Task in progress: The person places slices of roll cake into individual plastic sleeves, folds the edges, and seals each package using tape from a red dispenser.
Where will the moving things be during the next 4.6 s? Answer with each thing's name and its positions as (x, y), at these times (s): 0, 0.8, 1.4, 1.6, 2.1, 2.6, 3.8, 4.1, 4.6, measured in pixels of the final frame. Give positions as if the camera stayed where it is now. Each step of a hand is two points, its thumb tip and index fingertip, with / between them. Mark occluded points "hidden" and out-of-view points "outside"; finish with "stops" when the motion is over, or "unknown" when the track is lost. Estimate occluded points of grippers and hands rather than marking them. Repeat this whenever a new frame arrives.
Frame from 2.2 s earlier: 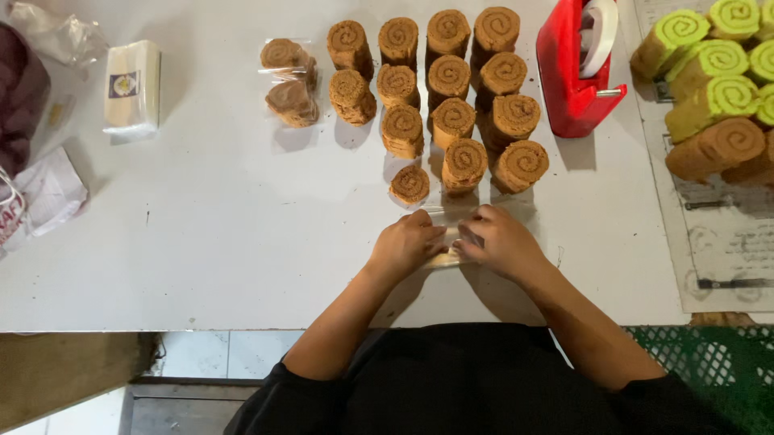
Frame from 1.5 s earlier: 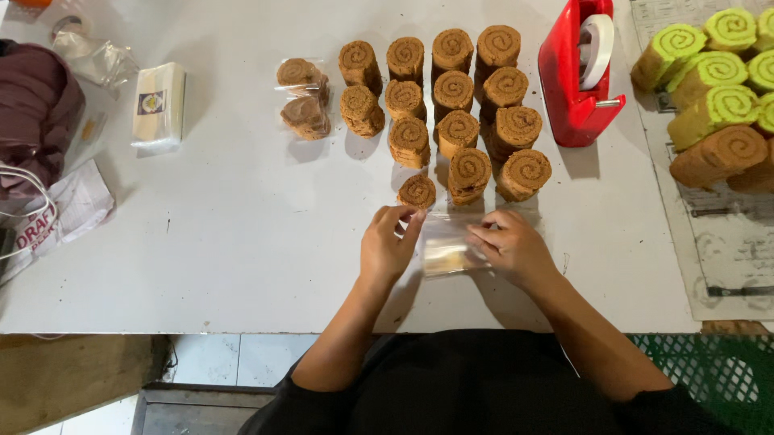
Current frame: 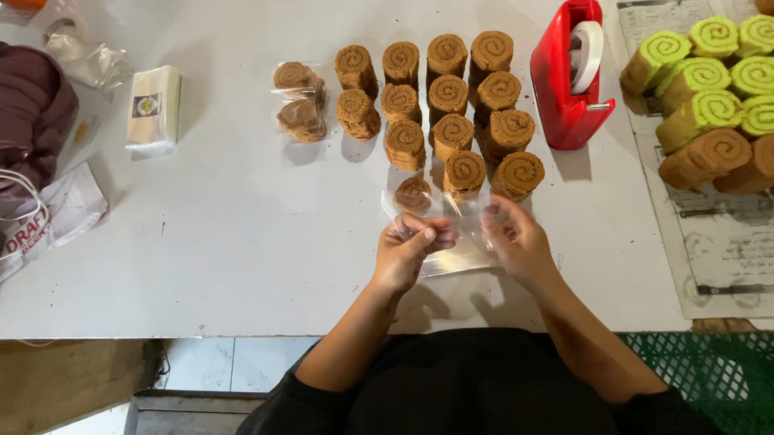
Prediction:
brown roll cake slice: (412, 193) (412, 193) (412, 193) (412, 193) (412, 193) (408, 195) (430, 194) (445, 214) (450, 216)
clear plastic sleeve: (443, 220) (457, 243) (465, 240) (466, 242) (455, 242) (379, 235) (371, 234) (426, 235) (435, 231)
left hand: (435, 232)/(430, 231) (417, 245)/(410, 246) (451, 256)/(443, 272) (460, 240)/(459, 224) (435, 236)/(437, 231) (360, 218)/(365, 218) (341, 214)/(337, 206) (410, 201)/(420, 193) (435, 206)/(439, 193)
right hand: (481, 223)/(489, 201) (499, 230)/(501, 219) (515, 215)/(517, 207) (501, 221)/(504, 215) (487, 212)/(489, 209) (411, 224)/(407, 203) (417, 219)/(437, 170) (436, 236)/(454, 178) (442, 239)/(458, 187)

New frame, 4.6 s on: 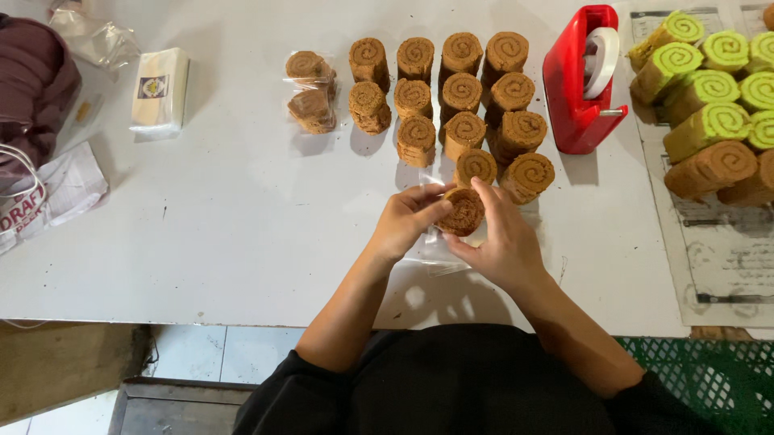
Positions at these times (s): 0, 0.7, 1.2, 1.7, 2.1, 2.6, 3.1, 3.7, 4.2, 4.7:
brown roll cake slice: (460, 211) (457, 216) (461, 219) (456, 221) (455, 217) (457, 205) (449, 199) (441, 189) (451, 194) (450, 205)
clear plastic sleeve: (445, 225) (453, 228) (458, 228) (457, 233) (455, 220) (457, 210) (454, 204) (446, 197) (454, 195) (450, 205)
left hand: (446, 200)/(449, 188) (445, 209)/(450, 186) (443, 206)/(453, 189) (434, 192)/(450, 197) (444, 216)/(446, 180) (448, 204)/(443, 196) (447, 202)/(438, 192) (437, 191)/(428, 179) (446, 203)/(436, 183) (449, 218)/(448, 195)
right hand: (452, 233)/(472, 181) (473, 211)/(473, 183) (476, 204)/(476, 196) (488, 188)/(471, 200) (462, 211)/(475, 186) (460, 210)/(467, 190) (467, 213)/(474, 186) (456, 232)/(454, 232) (459, 209)/(466, 212) (454, 218)/(467, 217)

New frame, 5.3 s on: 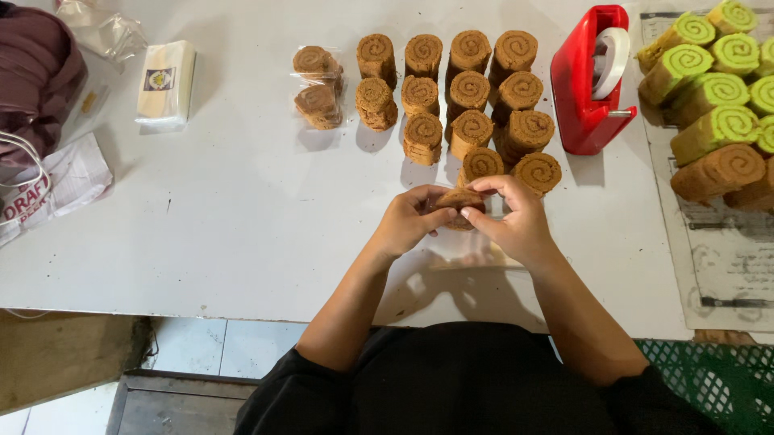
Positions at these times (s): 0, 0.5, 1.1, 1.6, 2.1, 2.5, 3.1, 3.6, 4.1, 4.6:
brown roll cake slice: (458, 205) (457, 205) (459, 200) (490, 200) (506, 189) (502, 188) (513, 196) (525, 202) stops
red tape dispenser: (590, 82) (590, 82) (590, 82) (590, 82) (598, 82) (592, 92) (595, 130) stops
clear plastic sleeve: (458, 205) (457, 205) (460, 193) (489, 197) (506, 186) (502, 186) (514, 194) (526, 199) stops
left hand: (457, 214)/(454, 194) (453, 212)/(452, 195) (464, 207)/(457, 193) (496, 206)/(488, 199) (508, 193)/(504, 185) (506, 192)/(499, 185) (519, 203)/(511, 197) (535, 206)/(528, 200) stops
right hand: (463, 211)/(473, 190) (461, 212)/(469, 186) (467, 209)/(489, 179) (537, 188)/(553, 175) (587, 126)/(635, 111) (576, 136)/(617, 125) (579, 180)/(621, 172) (613, 163)/(613, 166) (619, 196)/(610, 203) (605, 193)/(611, 198)

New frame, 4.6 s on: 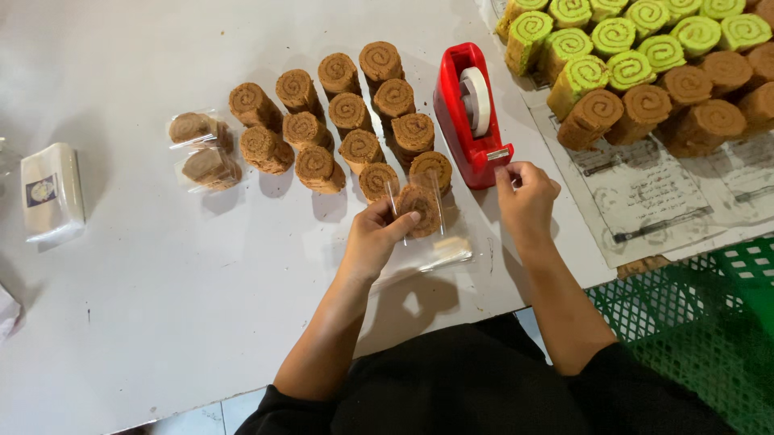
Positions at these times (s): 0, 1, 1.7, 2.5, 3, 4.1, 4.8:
brown roll cake slice: (417, 210) (351, 221) (355, 216) (357, 216) (350, 220) (191, 163) (195, 157)
clear plastic sleeve: (417, 208) (353, 219) (359, 213) (362, 212) (350, 217) (191, 162) (196, 157)
left hand: (423, 213)/(416, 205) (361, 226)/(353, 219) (368, 230)/(351, 216) (370, 229)/(354, 217) (355, 224)/(347, 219) (169, 173)/(167, 179) (313, 223)/(309, 218)
right hand: (497, 170)/(505, 172) (363, 220)/(366, 220) (365, 214)/(370, 215) (371, 208)/(386, 228) (377, 233)/(388, 230) (219, 163)/(217, 145) (343, 234)/(340, 229)

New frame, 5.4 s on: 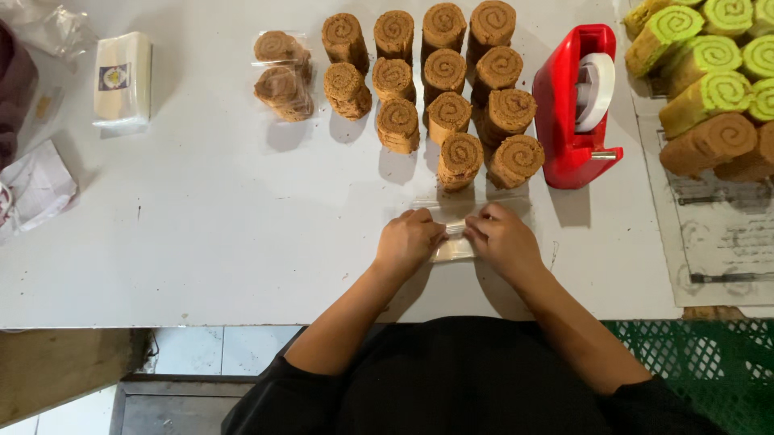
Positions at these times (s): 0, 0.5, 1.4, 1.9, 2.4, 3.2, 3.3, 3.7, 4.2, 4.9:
brown roll cake slice: (461, 153) (461, 153) (461, 153) (467, 150) (463, 153) (487, 155) (476, 177) (444, 220) (445, 215) (454, 203)
clear plastic sleeve: (453, 233) (448, 235) (450, 228) (434, 232) (432, 229) (434, 233) (436, 234) (438, 235) (442, 229) (453, 218)
left hand: (446, 236)/(440, 233) (405, 229)/(401, 244) (416, 211)/(403, 210) (413, 219)/(412, 208) (405, 216)/(405, 205) (411, 219)/(411, 196) (418, 221)/(421, 197) (412, 211)/(443, 206) (426, 210)/(437, 197) (428, 207)/(434, 191)
right hand: (466, 232)/(469, 222) (479, 225)/(477, 222) (470, 214)/(471, 205) (465, 146)/(482, 123) (449, 170)/(472, 129) (474, 168)/(495, 126) (469, 185)/(484, 140) (438, 230)/(435, 204) (443, 214)/(449, 185) (474, 206)/(470, 196)

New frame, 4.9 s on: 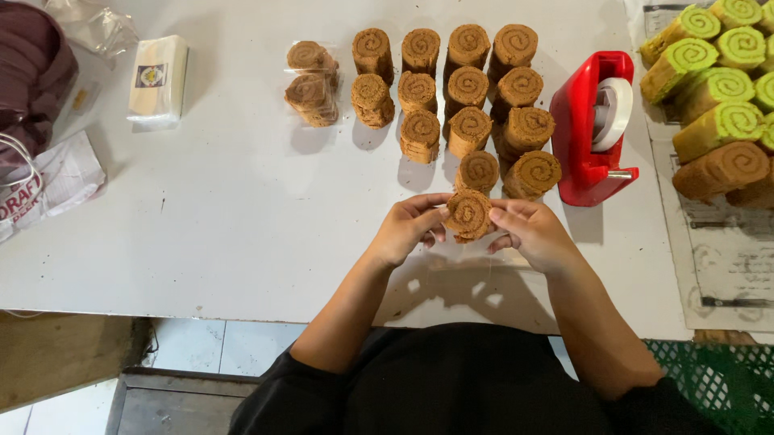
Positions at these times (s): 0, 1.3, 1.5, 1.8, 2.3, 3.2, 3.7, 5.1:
brown roll cake slice: (468, 213) (452, 198) (456, 204) (459, 212) (465, 212) (461, 216) (460, 221) (472, 229)
clear plastic sleeve: (467, 226) (453, 211) (456, 216) (459, 220) (467, 202) (459, 208) (460, 217) (470, 225)
left hand: (443, 214)/(449, 200) (435, 197)/(437, 185) (440, 205)/(441, 190) (444, 210)/(447, 194) (440, 206)/(451, 198) (451, 217)/(446, 203) (455, 214)/(453, 193) (463, 235)/(459, 213)
right hand: (488, 216)/(484, 206) (467, 246)/(466, 244) (471, 235)/(469, 233) (476, 218)/(476, 217) (473, 213)/(479, 212) (476, 214)/(488, 188) (471, 217)/(482, 198) (470, 218)/(484, 186)

